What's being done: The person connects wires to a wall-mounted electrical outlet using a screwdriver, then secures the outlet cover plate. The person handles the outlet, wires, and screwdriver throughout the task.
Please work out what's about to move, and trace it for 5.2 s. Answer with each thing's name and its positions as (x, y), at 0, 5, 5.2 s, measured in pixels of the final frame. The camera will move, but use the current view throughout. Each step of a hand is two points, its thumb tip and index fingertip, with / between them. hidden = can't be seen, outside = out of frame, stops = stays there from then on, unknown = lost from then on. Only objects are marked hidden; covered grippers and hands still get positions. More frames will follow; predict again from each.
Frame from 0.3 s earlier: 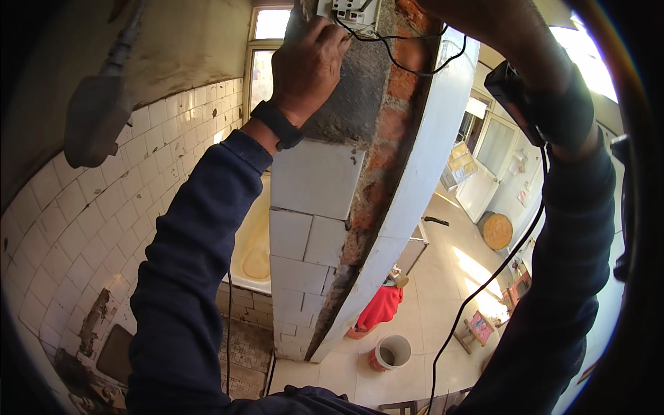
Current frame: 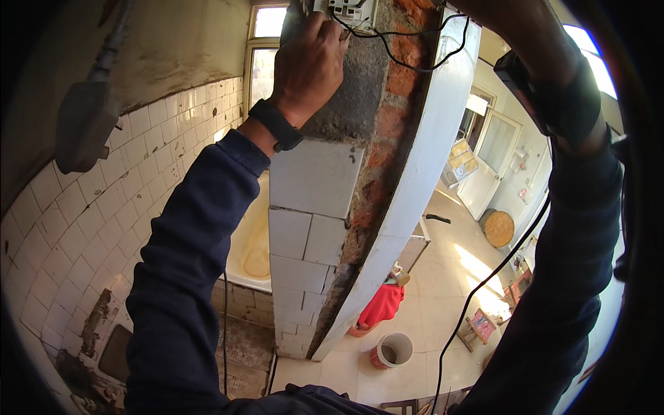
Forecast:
left hand: (347, 41)/(339, 40) (346, 33)/(337, 36) (349, 34)/(343, 25)

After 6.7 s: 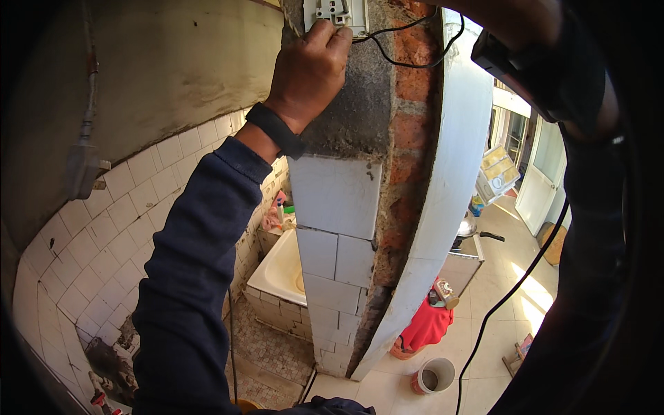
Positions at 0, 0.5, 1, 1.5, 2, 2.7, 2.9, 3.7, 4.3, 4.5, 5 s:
left hand: (342, 46)/(349, 33) (342, 45)/(351, 32) (343, 46)/(351, 33) (344, 46)/(351, 32) (340, 51)/(348, 40) (338, 48)/(353, 33) (341, 47)/(351, 32) (340, 36)/(338, 26) (341, 38)/(335, 30) stops

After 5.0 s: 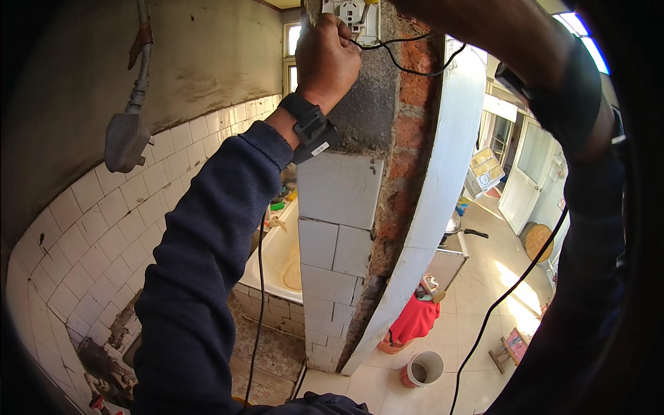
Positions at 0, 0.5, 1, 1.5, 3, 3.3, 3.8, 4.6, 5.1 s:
yellow and black screwdriver: (369, 3) (362, 6) (363, 2) (444, 106) (397, 94) (396, 93) (391, 94) (388, 88) (394, 96)
right hand: outside outside outside (463, 139)/(477, 109) (402, 124)/(411, 98) (401, 123)/(410, 98) (394, 123)/(401, 100) (391, 117)/(400, 92) (396, 125)/(405, 100)

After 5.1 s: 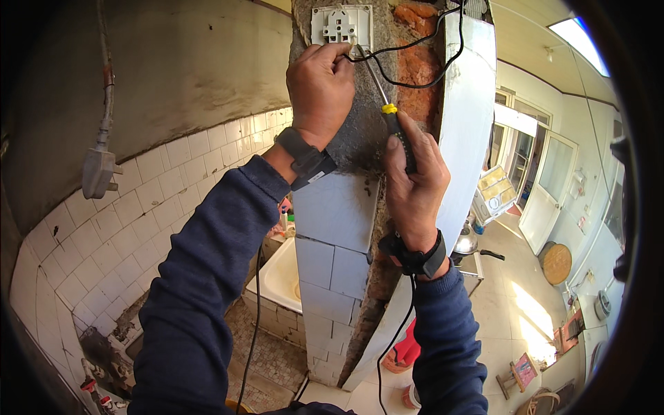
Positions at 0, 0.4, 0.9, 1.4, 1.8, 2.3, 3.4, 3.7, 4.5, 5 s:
yellow and black screwdriver: (390, 110) (388, 108) (386, 111) (382, 109) (379, 108) (381, 108) (391, 106) (392, 104) (387, 106) (397, 129)
right hand: (392, 142)/(402, 114) (392, 141)/(401, 113) (390, 143)/(400, 114) (381, 144)/(390, 110) (378, 145)/(387, 109) (379, 144)/(386, 110) (399, 138)/(404, 110) (398, 136)/(403, 108) (392, 135)/(399, 109) (403, 159)/(413, 133)

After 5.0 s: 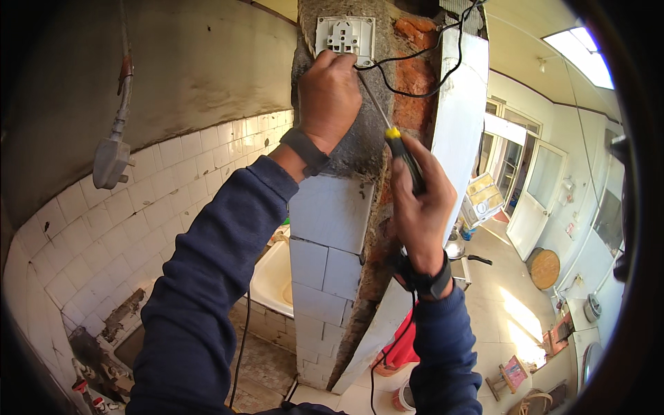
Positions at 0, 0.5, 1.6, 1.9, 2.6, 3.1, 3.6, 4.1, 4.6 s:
yellow and black screwdriver: (393, 136) (451, 60) (394, 19) (371, 14) (316, 14) (330, 12) (342, 10) (357, 4) (356, 1)
black electrical wires: (399, 91) (408, 93) (414, 93) (415, 93) (415, 94) (414, 93) (409, 91) (414, 93) (416, 94)
left hand: (351, 69)/(355, 61) (356, 71)/(361, 63) (361, 76)/(363, 68) (361, 75)/(363, 68) (364, 75)/(364, 70) (361, 73)/(363, 67) (356, 71)/(360, 63) (361, 71)/(364, 64) (365, 74)/(364, 71)
right hand: (398, 164)/(407, 140) (469, 93)/(499, 55) (415, 25)/outside (392, 11)/outside outside outside outside outside outside

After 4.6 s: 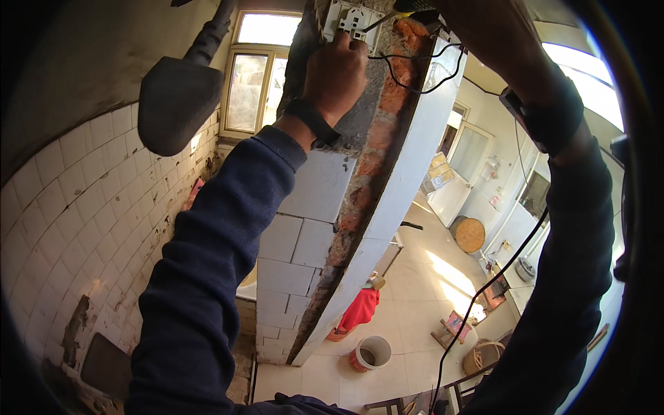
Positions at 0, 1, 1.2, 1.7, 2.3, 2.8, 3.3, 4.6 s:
yellow and black screwdriver: (406, 8) (399, 6) (402, 11) (404, 16) (399, 9) (397, 10) (400, 13) (390, 9)
right hand: outside outside outside (432, 7)/outside (402, 0)/outside outside (422, 1)/outside (401, 6)/outside

